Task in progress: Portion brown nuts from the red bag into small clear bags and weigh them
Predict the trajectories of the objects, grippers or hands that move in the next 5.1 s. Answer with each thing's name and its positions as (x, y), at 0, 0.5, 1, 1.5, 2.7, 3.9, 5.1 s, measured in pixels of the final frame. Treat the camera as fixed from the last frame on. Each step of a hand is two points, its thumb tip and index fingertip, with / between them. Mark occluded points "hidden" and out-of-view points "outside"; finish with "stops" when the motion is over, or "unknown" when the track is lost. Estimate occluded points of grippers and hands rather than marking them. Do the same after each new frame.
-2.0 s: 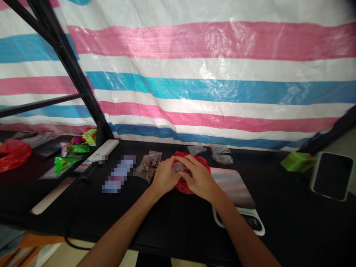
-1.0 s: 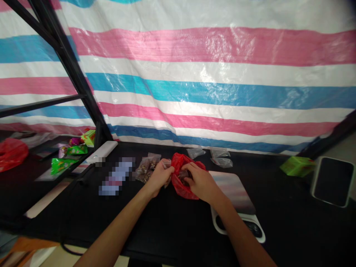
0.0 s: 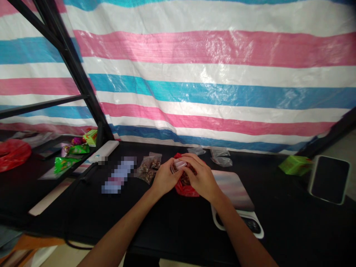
small clear plastic cup: (181, 164) (186, 176) (184, 174) (191, 165) (179, 168) (180, 174) (180, 174)
small clear zip bag: (174, 168) (171, 170) (167, 168) (168, 162) (175, 167) (213, 164) (231, 190)
left hand: (182, 168)/(180, 167) (179, 175)/(173, 166) (174, 168)/(173, 164) (172, 163)/(172, 158) (181, 170)/(177, 152) (173, 164)/(176, 160) (166, 161)/(168, 154)
right hand: (188, 165)/(180, 160) (190, 181)/(183, 176) (189, 178)/(182, 172) (189, 169)/(186, 161) (181, 172)/(180, 171) (209, 167)/(209, 160) (248, 180)/(243, 177)

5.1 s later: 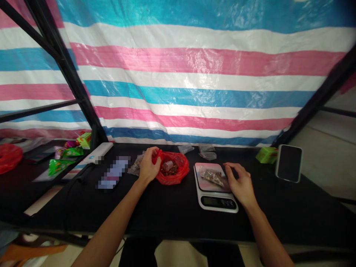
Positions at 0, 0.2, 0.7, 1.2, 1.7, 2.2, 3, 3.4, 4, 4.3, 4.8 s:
small clear zip bag: (214, 177) (211, 177) (193, 163) (181, 160) (185, 159) (211, 173) (213, 174) (210, 172) (185, 159) (180, 159) (183, 160)
left hand: (158, 157)/(159, 151) (160, 158)/(161, 151) (160, 158)/(163, 153) (160, 160)/(163, 153) (161, 160)/(164, 154) (161, 160)/(165, 154) (162, 160)/(166, 157) (160, 158)/(163, 156) stops
right hand: (226, 167)/(223, 166) (215, 174)/(215, 164) (191, 166)/(188, 157) (180, 163)/(175, 155) (184, 162)/(179, 154) (219, 177)/(211, 161) (229, 180)/(222, 165) (207, 177)/(203, 160) (185, 161)/(174, 153) (179, 162)/(169, 153) (183, 163)/(174, 152)

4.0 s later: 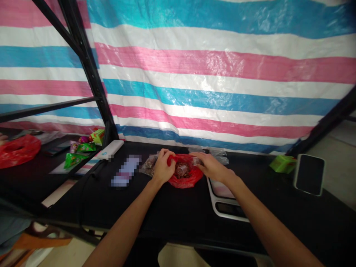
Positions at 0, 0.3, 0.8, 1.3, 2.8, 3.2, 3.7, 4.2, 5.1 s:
small clear zip bag: (198, 162) (192, 162) (195, 163) (223, 181) (224, 177) (196, 156) (182, 160) (182, 158) (183, 162)
left hand: (171, 159)/(176, 157) (173, 161)/(177, 159) (171, 160)/(175, 158) (172, 160)/(176, 158) (182, 168)/(187, 162) (190, 170)/(189, 156) (178, 166)/(185, 158) (177, 164)/(181, 158) (182, 153)/(183, 154)
right hand: (198, 164)/(187, 155) (191, 164)/(182, 155) (196, 166)/(187, 154) (227, 180)/(224, 163) (217, 177)/(216, 164) (194, 154)/(199, 140) (188, 159)/(189, 149) (192, 155)/(191, 156) (191, 156)/(196, 149)

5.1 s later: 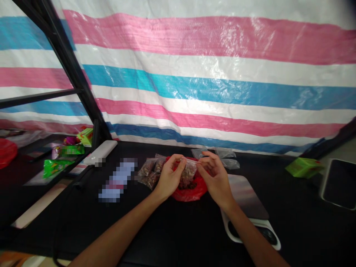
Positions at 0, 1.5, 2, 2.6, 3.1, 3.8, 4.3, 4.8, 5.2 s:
small clear plastic cup: (188, 180) (188, 180) (188, 180) (188, 180) (188, 180) (186, 177) (198, 177) (195, 175) (194, 175)
small clear zip bag: (188, 172) (192, 176) (152, 157) (156, 157) stops
small clear zip bag: (230, 163) (230, 163) (230, 163) (227, 163) (217, 156) (169, 152) (179, 165) (179, 163) (178, 161)
left hand: (186, 159)/(186, 160) (193, 168)/(192, 171) (151, 143)/(150, 144) (161, 150)/(156, 154) (186, 169)/(187, 164) (174, 153)/(170, 155) (181, 172)/(177, 169) (188, 168)/(184, 164) (186, 168)/(183, 163)
right hand: (197, 164)/(203, 154) (194, 167)/(198, 159) (197, 175)/(189, 171) (233, 164)/(223, 157) (224, 160)/(222, 160) (193, 183)/(181, 179) (201, 184)/(194, 176) (197, 180)/(192, 171) (197, 181)/(192, 173)

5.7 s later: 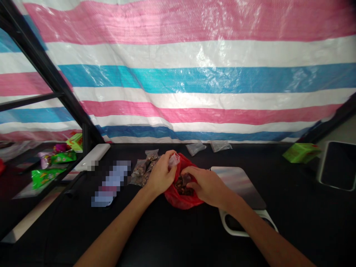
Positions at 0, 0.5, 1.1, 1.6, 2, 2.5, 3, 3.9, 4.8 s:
small clear plastic cup: (187, 179) (197, 172) (187, 170) (188, 168) (188, 168) (194, 164) (204, 159) (200, 159) (194, 169)
small clear zip bag: (174, 160) (173, 164) (178, 172) (181, 170) (182, 171) (183, 171) (179, 174) (166, 162) (165, 161)
red plastic bag of nuts: (184, 185) (184, 185) (184, 185) (184, 185) (184, 185) (184, 185) (184, 185) (191, 176) (192, 169)
left hand: (174, 165)/(176, 154) (168, 168)/(175, 159) (179, 175)/(182, 169) (190, 174)/(187, 162) (189, 176)/(189, 162) (190, 176)/(188, 160) (181, 175)/(178, 165) (168, 161)/(168, 154) (175, 168)/(168, 157)
right hand: (190, 184)/(182, 178) (200, 176)/(192, 168) (189, 176)/(182, 168) (194, 170)/(184, 164) (191, 174)/(183, 161) (197, 166)/(194, 148) (203, 162)/(199, 154) (206, 162)/(198, 159) (198, 174)/(191, 167)

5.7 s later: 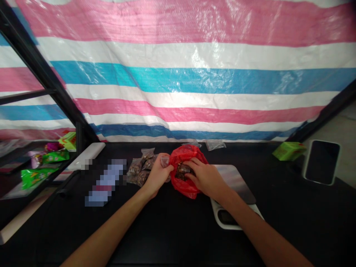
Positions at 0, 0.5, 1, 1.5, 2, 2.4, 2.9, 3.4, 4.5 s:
small clear plastic cup: (185, 170) (185, 170) (189, 167) (184, 167) (179, 170) (179, 172) (192, 165) (185, 171) (186, 169)
small clear zip bag: (165, 162) (165, 163) (166, 161) (173, 168) (174, 171) (175, 172) (166, 163) stops
left hand: (173, 168)/(171, 159) (174, 168)/(172, 158) (171, 161)/(170, 154) (178, 170)/(178, 164) (177, 175)/(179, 165) (181, 173)/(179, 166) (173, 161)/(169, 160) (176, 168)/(172, 165) (177, 168)/(174, 164)
right hand: (187, 175)/(184, 165) (186, 175)/(183, 168) (188, 172)/(185, 164) (184, 172)/(179, 164) (182, 177)/(174, 165) (184, 173)/(175, 168) (195, 166)/(189, 161) (188, 176)/(183, 168) (188, 175)/(185, 168)

